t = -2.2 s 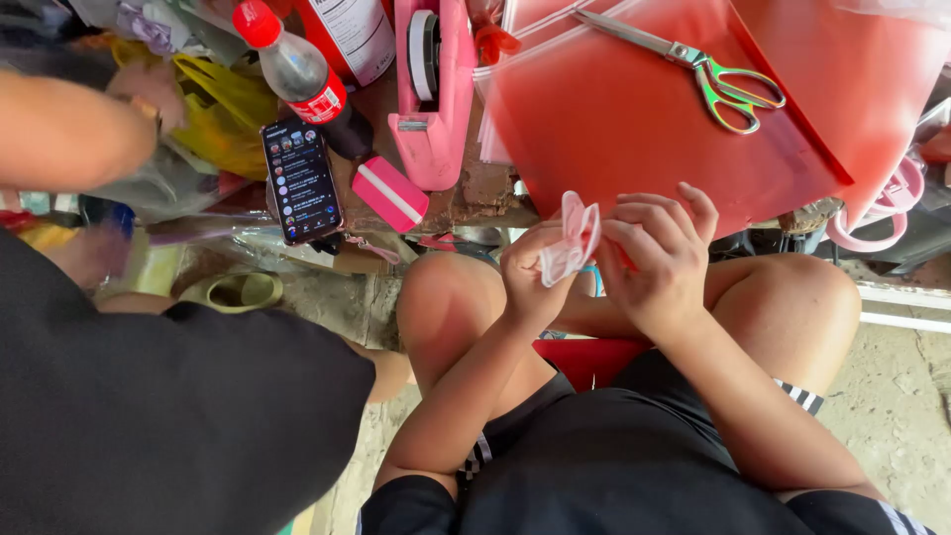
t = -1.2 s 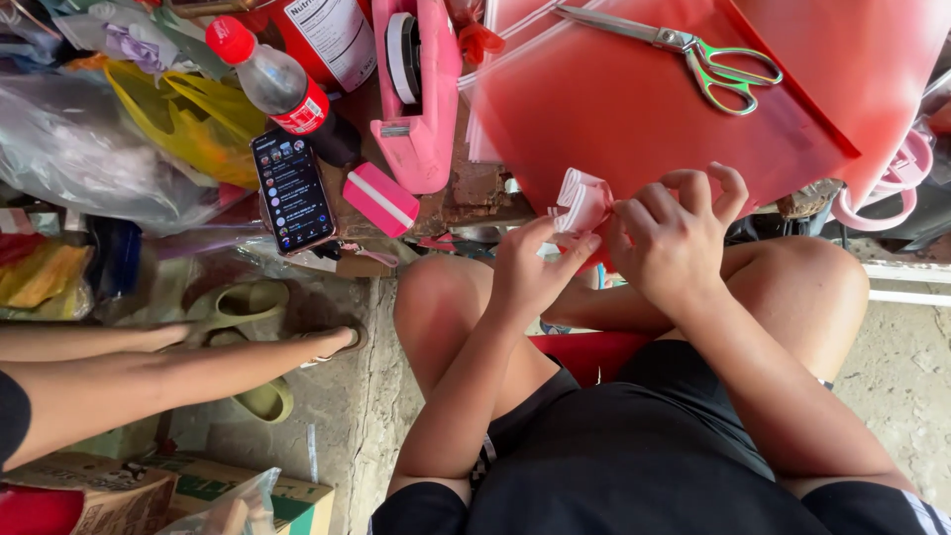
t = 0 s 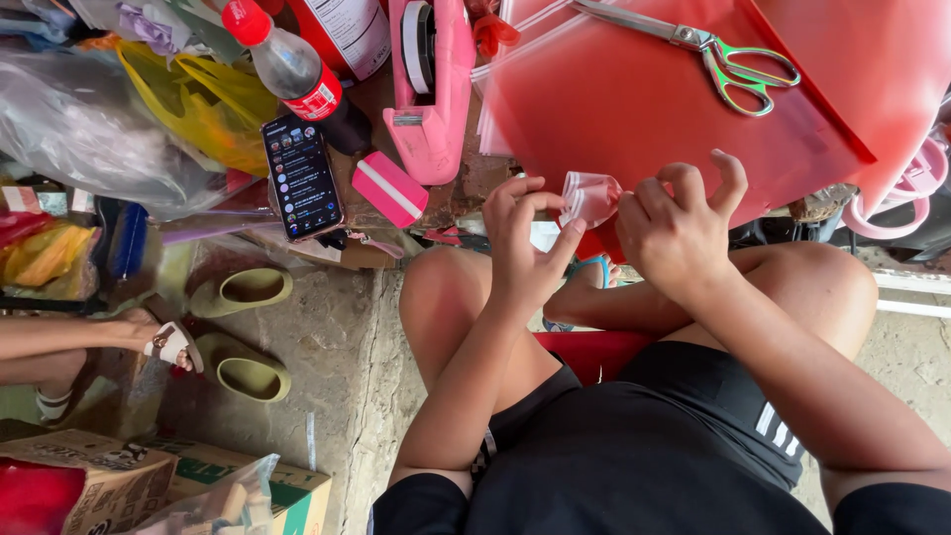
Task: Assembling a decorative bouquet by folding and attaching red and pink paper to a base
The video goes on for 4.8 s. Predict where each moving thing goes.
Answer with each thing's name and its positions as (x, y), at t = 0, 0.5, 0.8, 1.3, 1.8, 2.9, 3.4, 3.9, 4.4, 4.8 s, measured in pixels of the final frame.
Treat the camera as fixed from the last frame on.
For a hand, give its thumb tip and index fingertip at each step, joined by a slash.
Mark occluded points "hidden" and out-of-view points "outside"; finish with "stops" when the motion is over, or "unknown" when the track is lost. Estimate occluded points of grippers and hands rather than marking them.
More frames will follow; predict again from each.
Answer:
pleated red and pink paper piece: (593, 202) (566, 206) (552, 203) (572, 199) (582, 211) (740, 273) (718, 276) (675, 276) (646, 290) (649, 286)
left hand: (582, 221)/(562, 206) (581, 227)/(560, 229) (581, 244)/(570, 220) (571, 224)/(559, 221) (592, 220)/(581, 226) (413, 70)/(389, 66) (397, 137)/(354, 106) (408, 170)/(400, 152) (408, 142)/(416, 133) (421, 166)/(425, 159)
right hand: (632, 189)/(642, 212) (602, 198)/(608, 209) (588, 199)/(594, 212) (615, 197)/(617, 207) (620, 219)/(622, 233) (717, 293)/(725, 279) (702, 298)/(709, 280) (665, 298)/(672, 282) (647, 317)/(645, 301) (649, 312)/(649, 295)

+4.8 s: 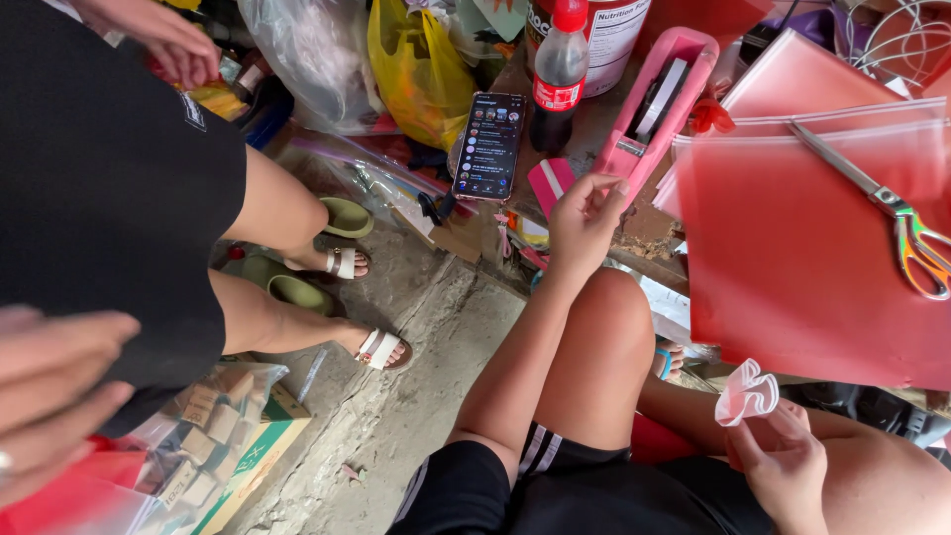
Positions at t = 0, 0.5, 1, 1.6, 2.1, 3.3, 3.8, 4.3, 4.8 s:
pleated red and pink paper piece: (744, 398) (735, 394) (738, 403) (737, 411) (738, 415) (771, 383) (741, 385) (760, 415) (762, 413)
left hand: (623, 189)/(625, 186) (623, 188)/(623, 190) (618, 190)/(615, 190) (623, 189)/(620, 186) (617, 174)/(607, 190) (753, 403)/(728, 393) (723, 388)/(706, 385) (738, 409)/(740, 391) (730, 389)/(739, 393)
right hand: (733, 422)/(740, 406) (722, 420)/(728, 401) (721, 427)/(731, 409) (720, 433)/(728, 419) (721, 438)/(728, 426) (730, 397)/(739, 388) (754, 414)/(728, 407) (734, 425)/(736, 436) (754, 415)/(754, 413)

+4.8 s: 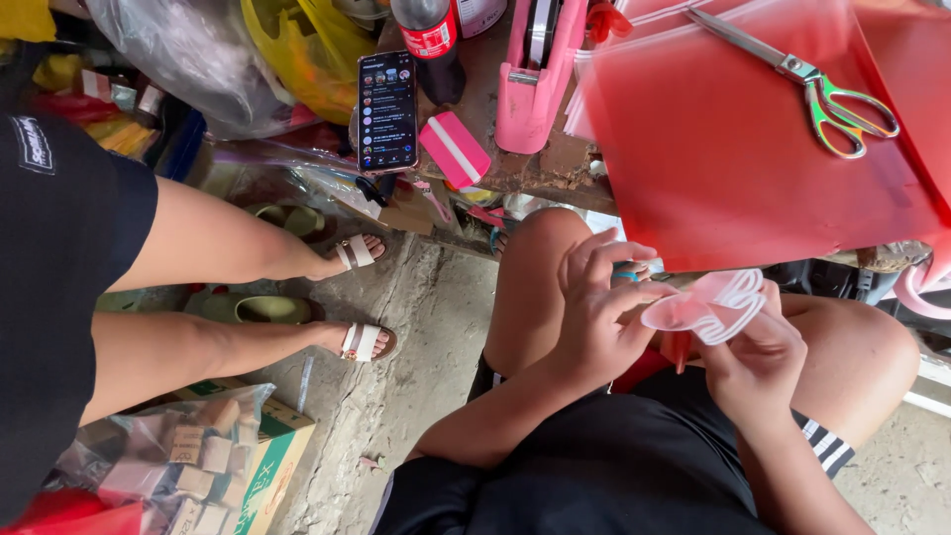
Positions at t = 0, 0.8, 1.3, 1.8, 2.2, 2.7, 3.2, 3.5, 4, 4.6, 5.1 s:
pleated red and pink paper piece: (698, 311) (650, 281) (654, 287) (656, 278) (674, 265) (685, 272) (683, 270) (687, 264) (682, 249) (711, 304) (722, 286)
left hand: (664, 296)/(673, 297) (641, 285)/(646, 271) (644, 291)/(658, 272) (645, 284)/(657, 269) (635, 277)/(630, 279) (647, 283)/(644, 290) (659, 299)/(643, 293) (659, 290)/(654, 286) (648, 276)/(646, 269) (664, 285)/(672, 279) (672, 284)/(676, 278)
right hand: (693, 315)/(694, 312) (702, 317)/(679, 267) (676, 307)/(677, 307) (684, 292)/(721, 278) (660, 308)/(726, 298) (673, 316)/(739, 314) (668, 332)/(737, 325) (661, 342)/(722, 338) (686, 338)/(704, 322) (648, 304)/(676, 290) (664, 283)/(682, 289)

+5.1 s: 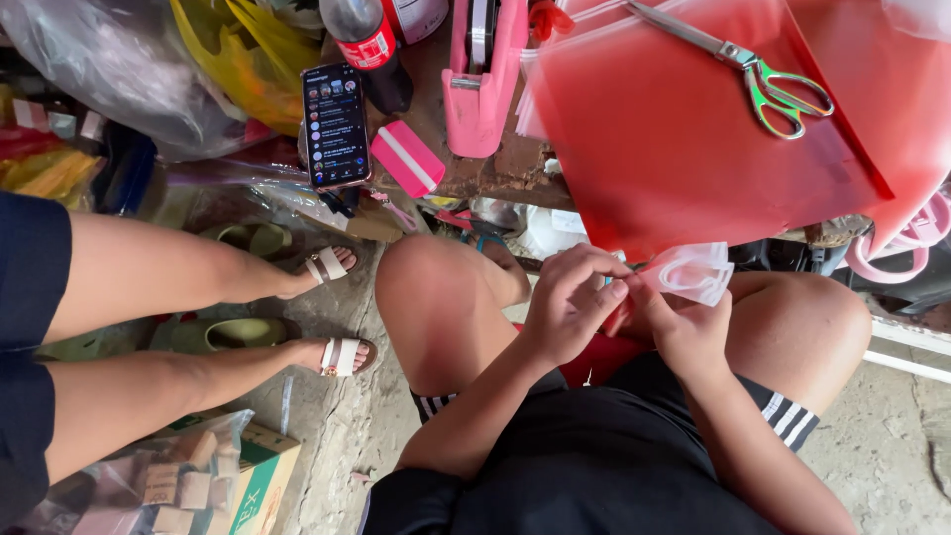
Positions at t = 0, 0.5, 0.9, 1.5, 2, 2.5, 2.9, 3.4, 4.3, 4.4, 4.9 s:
pleated red and pink paper piece: (675, 278) (624, 272) (627, 280) (652, 264) (650, 248) (673, 264) (662, 277) (658, 268) (651, 281) (649, 277) (643, 264)
left hand: (625, 282)/(630, 275) (623, 283)/(628, 283) (629, 276)/(634, 278) (604, 270)/(609, 259) (622, 287)/(587, 270) (650, 304)/(629, 269) (620, 293)/(619, 291) (612, 286)/(606, 285) (622, 273)/(622, 273) (621, 272)/(623, 270) (613, 277)/(618, 285)
right hand: (623, 279)/(641, 283) (628, 284)/(661, 269) (621, 287)/(636, 293) (624, 314)/(628, 275) (655, 279)/(654, 264) (628, 279)/(636, 278) (636, 302)/(640, 299) (637, 288)/(638, 281) (624, 293)/(633, 295) (624, 290)/(630, 291) (620, 287)/(630, 277)

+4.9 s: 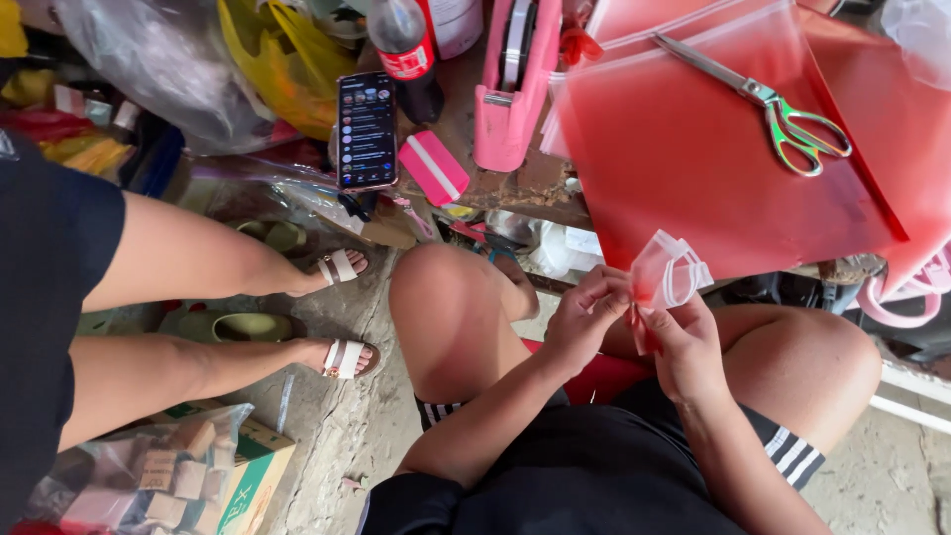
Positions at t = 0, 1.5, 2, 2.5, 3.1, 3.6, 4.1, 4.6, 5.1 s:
pleated red and pink paper piece: (661, 282) (639, 257) (637, 268) (629, 282) (637, 293) (640, 307) (632, 291) (629, 289) (638, 293)
left hand: (631, 292)/(635, 301) (612, 281)/(613, 287) (632, 301)/(632, 296) (627, 292)/(626, 301) (613, 298)/(611, 298) (614, 306)/(615, 310) (620, 308)/(614, 311) (626, 305)/(624, 321) (623, 307)/(620, 310)
right hand: (636, 304)/(646, 295) (615, 310)/(622, 292) (611, 312)/(670, 309) (616, 321)/(665, 285) (610, 322)/(634, 320) (615, 317)/(632, 319) (632, 308)/(623, 298) (648, 304)/(670, 277) (649, 315)/(655, 311)

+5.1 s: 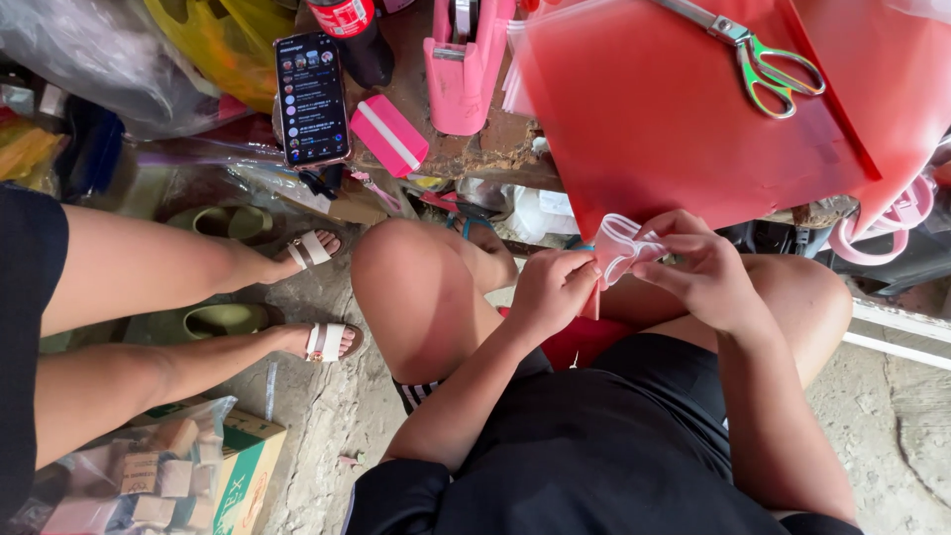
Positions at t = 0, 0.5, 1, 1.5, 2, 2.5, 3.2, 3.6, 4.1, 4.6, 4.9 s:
pleated red and pink paper piece: (621, 251) (619, 247) (638, 267) (626, 248) (605, 229) (603, 246) (604, 260) (609, 259) (623, 249) (937, 252) outside
left hand: (606, 266)/(603, 270) (597, 259)/(603, 265) (610, 274)/(602, 283) (611, 272)/(609, 280) (597, 250)/(597, 248) (597, 269)/(581, 230) (613, 270)/(587, 266) (604, 260)/(577, 263) (591, 288)/(585, 240) (490, 240)/(490, 229) (488, 226)/(491, 216)
right hand: (633, 273)/(639, 268) (624, 284)/(625, 265) (645, 267)/(631, 260) (619, 281)/(618, 254) (589, 283)/(594, 263) (602, 298)/(606, 281) (616, 292)/(625, 282) (621, 293)/(619, 282) (650, 282)/(645, 254) outside outside

